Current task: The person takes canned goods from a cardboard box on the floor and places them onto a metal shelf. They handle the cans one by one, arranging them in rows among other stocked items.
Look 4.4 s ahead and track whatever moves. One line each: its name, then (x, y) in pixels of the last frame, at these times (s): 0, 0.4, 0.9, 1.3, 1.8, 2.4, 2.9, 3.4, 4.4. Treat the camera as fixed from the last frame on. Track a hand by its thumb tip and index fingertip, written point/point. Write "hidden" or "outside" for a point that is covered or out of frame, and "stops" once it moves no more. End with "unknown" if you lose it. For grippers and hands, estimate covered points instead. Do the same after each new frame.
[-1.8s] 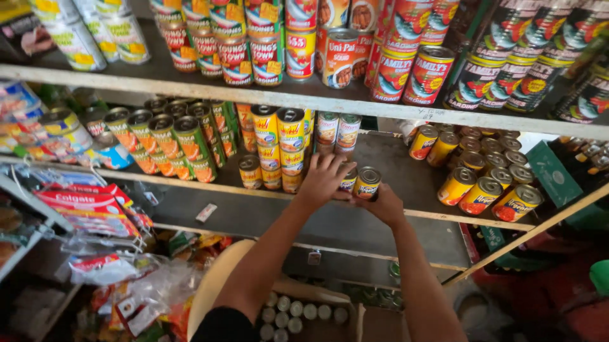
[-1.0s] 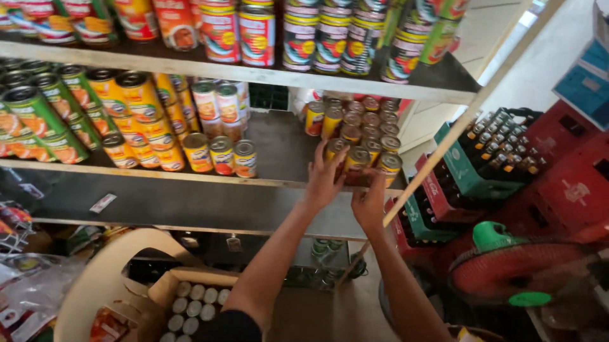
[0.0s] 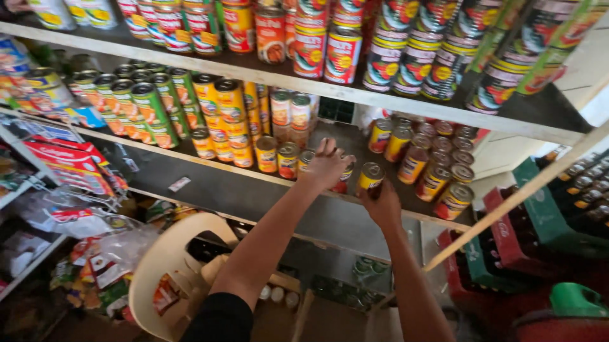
yellow and red Argentina can: (344, 173) (331, 177) (315, 173) stops
yellow and red Argentina can: (370, 179) (351, 176) (336, 178) stops
yellow and red Argentina can: (453, 201) (453, 201) (445, 193) (424, 189) (378, 178) (354, 184) stops
yellow and red Argentina can: (433, 182) (433, 182) (433, 182) (433, 182) (433, 182) (429, 176) (411, 187) (377, 194) (384, 202)
yellow and red Argentina can: (413, 164) (413, 164) (413, 164) (413, 164) (413, 164) (413, 164) (413, 164) (401, 175) hidden
left hand: (337, 170)/(352, 158) (328, 169)/(341, 154) (421, 211)/(424, 175) (411, 209)/(412, 179) (371, 212)/(384, 190) (399, 229)/(396, 203) (393, 237)/(397, 209) (396, 222)/(409, 206) (418, 209)/(424, 179)
right hand: (359, 189)/(374, 178) (340, 186)/(357, 177) (433, 201)/(467, 186) (418, 200)/(439, 185) (379, 195)/(390, 173) (425, 187)/(443, 170) (419, 189)/(420, 181) (407, 177)/(411, 167) (418, 194)/(422, 172)

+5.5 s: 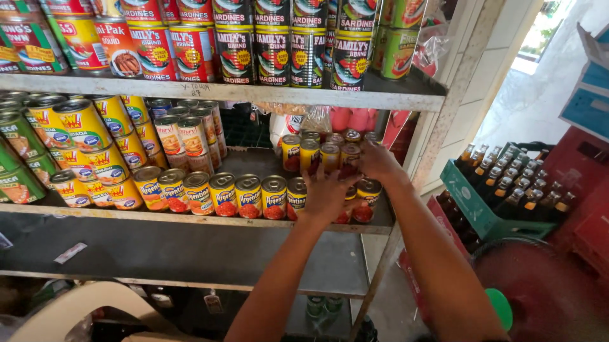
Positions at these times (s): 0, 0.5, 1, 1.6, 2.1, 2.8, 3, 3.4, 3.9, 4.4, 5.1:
yellow and red Argentina can: (344, 204) (335, 206) (329, 201) stops
yellow and red Argentina can: (291, 153) (291, 153) (291, 153) (291, 153) (291, 153) (293, 157) (291, 158) (280, 172) hidden hidden hidden
yellow and red Argentina can: (309, 157) (309, 157) (309, 157) hidden hidden (309, 158) (308, 164) (303, 173) hidden hidden hidden
left hand: (366, 206)/(359, 174) (368, 202)/(357, 176) (334, 160)/(339, 147) (325, 154)/(325, 151) (337, 173)/(340, 150) (290, 154)/(294, 144) (286, 153)/(287, 148) (292, 160)/(302, 139) (310, 153)/(312, 143) (305, 169)/(309, 140) (323, 157)/(318, 153)
right hand: (359, 161)/(362, 144) (388, 189)/(386, 182) (367, 150)/(372, 149) (356, 168)/(359, 162) (360, 162)/(358, 157) (319, 151)/(315, 145) (313, 159)/(315, 155) (312, 157)/(311, 152) (355, 157)/(361, 144) (338, 158)/(338, 150) (337, 153)/(330, 152)

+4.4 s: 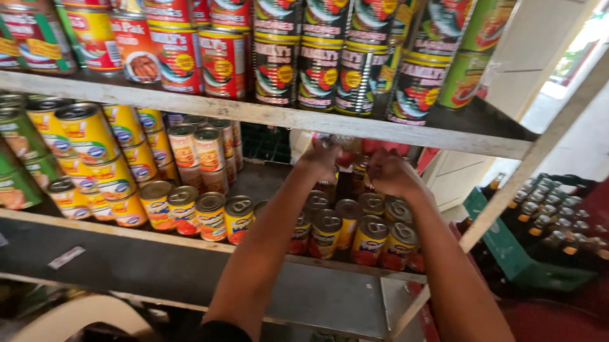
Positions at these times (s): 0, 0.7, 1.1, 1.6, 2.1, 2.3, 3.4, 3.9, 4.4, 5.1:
yellow and red Argentina can: hidden hidden hidden hidden (402, 185) (410, 198) (235, 341) outside outside hidden
left hand: (332, 184)/(338, 151) (354, 173)/(348, 167) (367, 173)/(366, 170) (376, 181)/(375, 161) (380, 187)/(383, 170) (379, 187)/(383, 171) outside/(234, 318) outside outside outside
right hand: (371, 175)/(372, 166) (369, 169)/(361, 166) (384, 163)/(372, 158) (387, 174)/(384, 171) (394, 172)/(399, 153) (408, 189)/(394, 179) outside/(236, 317) outside outside outside

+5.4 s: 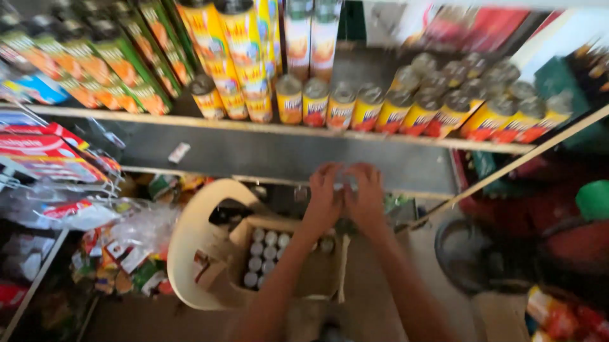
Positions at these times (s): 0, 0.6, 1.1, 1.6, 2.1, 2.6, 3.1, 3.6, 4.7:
yellow and red Argentina can: (366, 108) (371, 116) (324, 251) (319, 280) (303, 278) hidden hidden hidden hidden
yellow and red Argentina can: (393, 111) (393, 111) (393, 111) hidden hidden hidden (394, 118) (378, 142) (325, 244)
left hand: (340, 192)/(340, 166) (345, 144)/(345, 140) (314, 235)/(323, 242) (296, 292)/(297, 280) (299, 298)/(294, 279) (311, 272)/(312, 259) (380, 170)/(380, 140) (350, 147)/(362, 144) (309, 264)/(311, 244)
right hand: (349, 188)/(346, 172) (380, 132)/(383, 124) (319, 257)/(320, 233) (313, 286)/(328, 272) (308, 278)/(314, 274) (313, 269)/(316, 262) (403, 151)/(411, 126) (390, 165)/(394, 159) (322, 245)/(329, 238)

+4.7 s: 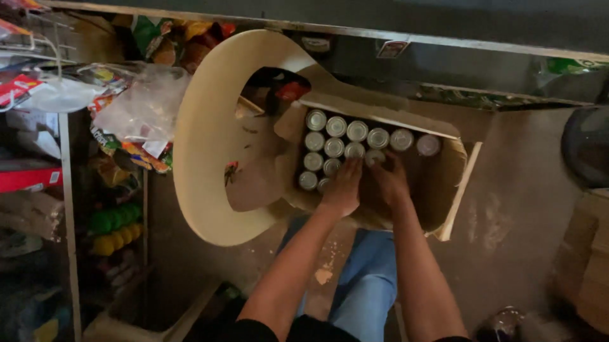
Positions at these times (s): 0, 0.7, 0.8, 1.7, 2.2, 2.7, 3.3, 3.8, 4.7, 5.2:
yellow and orange Argentina can: hidden hidden hidden hidden (395, 176) (375, 165) (369, 169) hidden hidden hidden
left hand: (353, 192)/(358, 163) (381, 191)/(375, 159) (403, 189)/(399, 150) outside (363, 148)/(373, 153) (352, 196)/(354, 171) (355, 199)/(354, 168) (391, 188)/(375, 146) unknown
right hand: (373, 164)/(383, 153) (387, 184)/(395, 167) (413, 183)/(420, 163) unknown

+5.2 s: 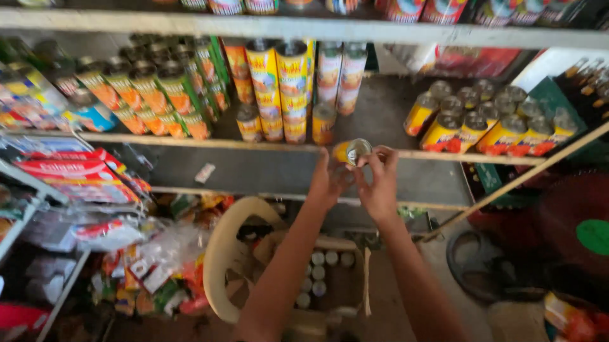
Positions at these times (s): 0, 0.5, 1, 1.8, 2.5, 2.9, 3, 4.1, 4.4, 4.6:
orange-yellow Argentina can: (324, 123) (324, 123) (324, 123) (324, 123) (324, 123) (323, 124) (322, 124) (342, 270) (338, 264) (338, 266)
yellow and red Argentina can: (351, 152) (345, 262) (341, 281) (332, 283) hidden hidden hidden hidden hidden hidden
left hand: (324, 150)/(343, 152) (333, 251)/(335, 256) (325, 295)/(323, 279) (324, 294)/(321, 278) (347, 186)/(342, 162) (326, 165)/(323, 143) (320, 159)/(323, 143) (323, 281)/(322, 263) stops
right hand: (355, 166)/(362, 161) (340, 265)/(344, 250) (339, 289)/(346, 280) (335, 285)/(341, 281) (350, 179)/(349, 167) (316, 137)/(331, 101) (313, 137)/(331, 105) (336, 263)/(338, 261) (335, 257)/(337, 253) (335, 260)/(343, 252)

